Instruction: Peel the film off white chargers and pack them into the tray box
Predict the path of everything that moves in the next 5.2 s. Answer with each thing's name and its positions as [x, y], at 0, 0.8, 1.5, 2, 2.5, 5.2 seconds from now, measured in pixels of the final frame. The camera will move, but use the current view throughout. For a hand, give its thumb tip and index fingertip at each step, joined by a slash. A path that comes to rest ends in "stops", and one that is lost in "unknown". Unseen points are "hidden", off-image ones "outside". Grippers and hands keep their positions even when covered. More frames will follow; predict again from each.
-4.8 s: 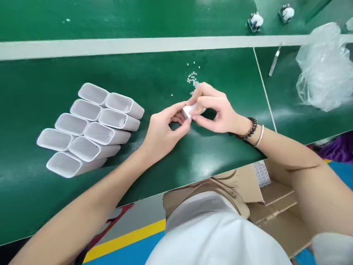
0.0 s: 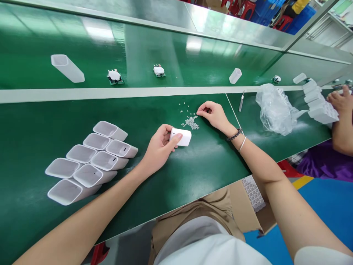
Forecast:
white charger shell: [181, 137] [181, 136] [175, 137] [174, 137] [177, 141] [183, 144]
left hand: [182, 134]/[176, 137] [183, 134]/[176, 136] [183, 137]/[176, 134] [184, 138]/[175, 135] [187, 143]/[178, 139] [184, 150]/[180, 142]
right hand: [197, 112]/[199, 114] [201, 112]/[201, 115] [178, 132]/[179, 136] [175, 133]/[181, 136] [175, 141]/[185, 139] [181, 149]/[193, 146]

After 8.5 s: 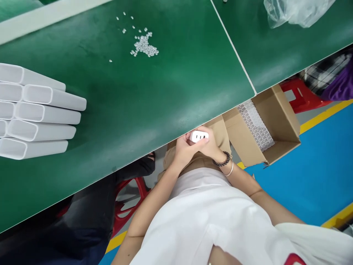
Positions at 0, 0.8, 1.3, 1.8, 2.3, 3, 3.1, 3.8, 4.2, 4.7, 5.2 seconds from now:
white charger shell: [199, 137] [204, 177] hidden hidden hidden hidden hidden hidden hidden hidden hidden
white charger shell: [29, 148] [29, 148] [29, 148] [29, 148] [48, 155] [116, 68] [111, 65] [117, 55] [112, 53] [114, 54] [118, 58]
left hand: [209, 142]/[201, 132] [210, 150]/[207, 138] [70, 164]/outside [77, 152]/outside [71, 157]/[60, 162] [100, 48]/[104, 69] [90, 44]/[96, 66] [105, 50]/[115, 43] [107, 47]/[118, 51] [108, 49]/[119, 50] [120, 61]/[118, 53]
right hand: [190, 143]/[189, 141] [197, 153]/[196, 144] outside outside [149, 18]/[149, 23] [148, 33]/[154, 35] [148, 27]/[154, 33] [142, 20]/[146, 31] [118, 36]/[121, 47] [123, 41]/[126, 52] [125, 59]/[132, 51]

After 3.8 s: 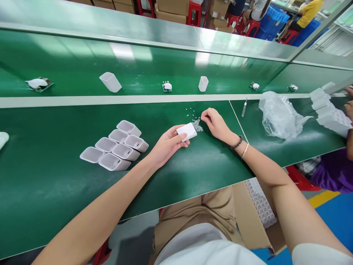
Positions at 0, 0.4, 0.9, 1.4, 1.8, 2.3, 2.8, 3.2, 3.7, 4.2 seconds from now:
white charger shell: [186, 132] [185, 132] [185, 132] [184, 133] [181, 134] [181, 136] [180, 137] [179, 137] [179, 136] [181, 142]
left hand: [188, 134]/[188, 127] [190, 134]/[188, 130] [190, 134]/[189, 130] [190, 137]/[186, 130] [186, 135]/[183, 131] [191, 143]/[185, 133] [190, 143]/[184, 134] [189, 144]/[184, 134] [189, 143]/[184, 134] [191, 146]/[183, 139]
right hand: [202, 118]/[202, 122] [196, 130]/[194, 133] [197, 131]/[195, 134] [193, 137]/[196, 133] [190, 137]/[195, 139] [190, 140]/[193, 143] [189, 142]/[193, 144] [189, 142]/[192, 143] [190, 142]/[193, 144] [191, 145]/[178, 135]

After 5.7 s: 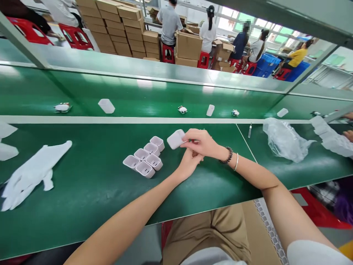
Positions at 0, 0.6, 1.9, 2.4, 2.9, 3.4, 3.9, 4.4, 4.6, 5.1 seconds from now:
white charger shell: [176, 139] [205, 152] [207, 153] [206, 154] [207, 158] [209, 160] [212, 159] stops
left hand: [205, 149]/[204, 144] [207, 149]/[204, 149] [212, 156]/[202, 155] [211, 156]/[201, 157] [212, 159]/[201, 160] [214, 162]/[210, 157] [212, 157]/[214, 157] [215, 159]/[216, 160] stops
right hand: [182, 146]/[186, 148] [216, 138]/[214, 138] [212, 144]/[211, 147] [208, 149]/[206, 151] [208, 153]/[209, 152] [206, 155]/[211, 157] [209, 154]/[212, 155] stops

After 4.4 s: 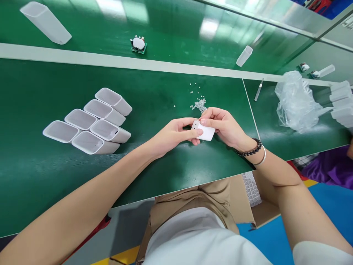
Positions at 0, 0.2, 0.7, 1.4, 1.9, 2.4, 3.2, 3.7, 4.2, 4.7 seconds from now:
white charger shell: [204, 130] [203, 131] [204, 131] [204, 134] [202, 131] [201, 128] [196, 128] [196, 129] [200, 128] [200, 132]
left hand: [207, 131]/[208, 131] [209, 131]/[207, 133] [209, 131]/[206, 134] [207, 133]/[204, 139] [203, 126]/[209, 131] [204, 131]/[206, 131] [201, 135]/[208, 128] [202, 134]/[208, 127] [203, 138]/[202, 123] [207, 140]/[201, 128]
right hand: [200, 122]/[205, 123] [200, 119]/[206, 123] [200, 118]/[205, 124] [198, 124]/[207, 127] [200, 124]/[203, 126] [201, 126]/[197, 125] [199, 133]/[198, 132] [200, 131]/[200, 131] [201, 127]/[190, 120] [203, 130]/[194, 117]

